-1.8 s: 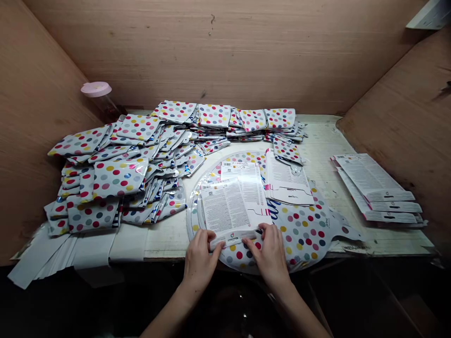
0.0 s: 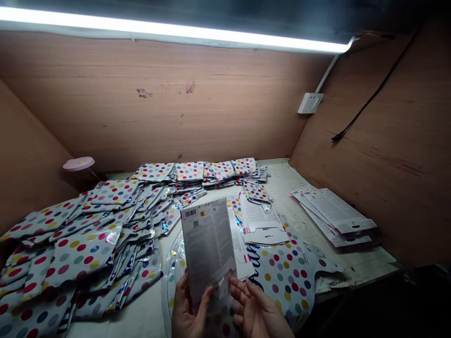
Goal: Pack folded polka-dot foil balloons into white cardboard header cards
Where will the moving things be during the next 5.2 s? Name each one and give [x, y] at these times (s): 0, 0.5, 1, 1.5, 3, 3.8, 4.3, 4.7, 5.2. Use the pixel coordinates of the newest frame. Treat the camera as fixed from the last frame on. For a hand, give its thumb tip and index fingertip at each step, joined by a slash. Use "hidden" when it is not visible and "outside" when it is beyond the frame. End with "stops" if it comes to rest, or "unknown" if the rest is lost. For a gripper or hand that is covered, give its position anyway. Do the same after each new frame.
white cardboard header card: [210, 258] [224, 283] [171, 284] [188, 282] [206, 276] [219, 263] [217, 263] [218, 270] [217, 274]
left hand: [208, 285]/[192, 271] [214, 336]/[221, 282] [143, 314]/[191, 263] [161, 268]/[199, 240] [196, 261]/[218, 250] [224, 306]/[225, 267] [223, 303]/[225, 264] [230, 306]/[228, 268] unknown
right hand: [247, 274]/[234, 277] [252, 283]/[235, 291] [250, 214]/[250, 200] [262, 197]/[254, 188] [220, 322]/[202, 290] outside/[230, 313] outside/[226, 296] [243, 284]/[239, 286] [241, 282]/[239, 287]

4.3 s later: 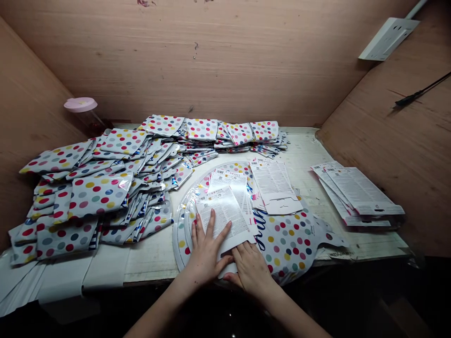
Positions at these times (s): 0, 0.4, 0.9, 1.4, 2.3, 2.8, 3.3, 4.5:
white cardboard header card: [225, 222] [226, 226] [226, 229] [226, 228] [232, 223] [340, 184] [307, 178] [307, 178]
white cardboard header card: [230, 182] [230, 182] [230, 182] [230, 182] [230, 182] [228, 204] [224, 197] [173, 222]
right hand: [222, 276]/[229, 248] [248, 242]/[243, 242] [246, 240]/[243, 244] [244, 238]/[243, 244] [248, 249]/[254, 249] [364, 211]/[372, 217] [301, 215]/[297, 216] [257, 151]/[258, 142]

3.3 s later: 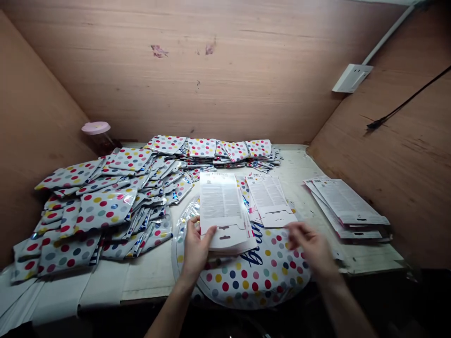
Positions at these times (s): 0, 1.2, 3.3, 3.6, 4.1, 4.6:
white cardboard header card: [222, 210] [175, 233] [225, 242] [229, 242] stops
left hand: [212, 223]/[204, 218] [191, 264]/[194, 216] [213, 231]/[219, 221] [223, 258]/[228, 236] [233, 305]/[233, 256] unknown
right hand: [292, 226]/[290, 227] [252, 167]/[253, 159] unknown

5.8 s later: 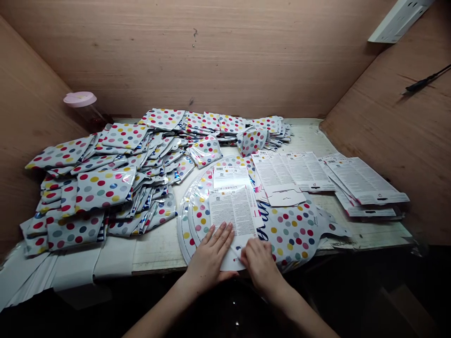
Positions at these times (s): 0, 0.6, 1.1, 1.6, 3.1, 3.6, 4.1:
white cardboard header card: [233, 223] [233, 217] [339, 168] [304, 160] stops
white cardboard header card: [232, 177] [232, 177] [235, 196] [236, 190] hidden hidden hidden
folded polka-dot foil balloon: [252, 141] [252, 141] [252, 141] [252, 141] [246, 143] [245, 136] [222, 223]
left hand: [239, 276]/[236, 232] [223, 241]/[216, 230] [231, 213]/[212, 201] [215, 205]/[209, 202] unknown
right hand: [245, 257]/[245, 263] [245, 240]/[253, 234] [349, 190]/[353, 196] [288, 210]/[277, 213] [249, 156]/[238, 136] [245, 148]/[238, 133] [237, 210]/[215, 203]

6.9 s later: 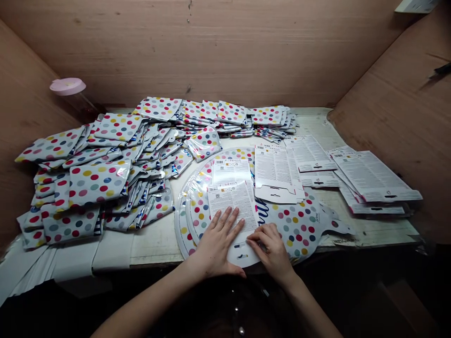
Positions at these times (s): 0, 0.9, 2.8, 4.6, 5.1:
white cardboard header card: [235, 218] [234, 217] [349, 141] [376, 176] [376, 176]
white cardboard header card: [275, 174] [275, 174] [283, 165] [205, 209] [186, 160]
left hand: [247, 279]/[247, 220] [247, 282]/[245, 220] [273, 175]/[252, 158] unknown
right hand: [253, 237]/[250, 241] [250, 241]/[248, 247] [363, 151]/[360, 158] [253, 217]/[242, 211] [268, 136]/[261, 142]

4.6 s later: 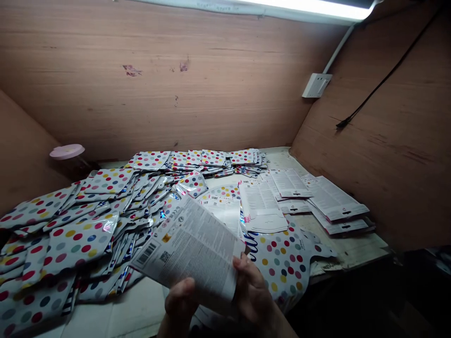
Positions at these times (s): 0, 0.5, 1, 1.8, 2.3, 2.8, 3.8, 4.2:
white cardboard header card: [192, 252] [177, 218] [185, 219] [187, 220] [186, 225] [208, 232] [230, 245] [230, 246]
folded polka-dot foil balloon: [244, 156] [244, 156] [246, 159] [224, 244] [214, 249] hidden hidden hidden
right hand: [237, 254]/[228, 250] [242, 178]/[239, 182] [233, 163]/[232, 157] [227, 238]/[219, 230] [226, 276]/[206, 245] unknown

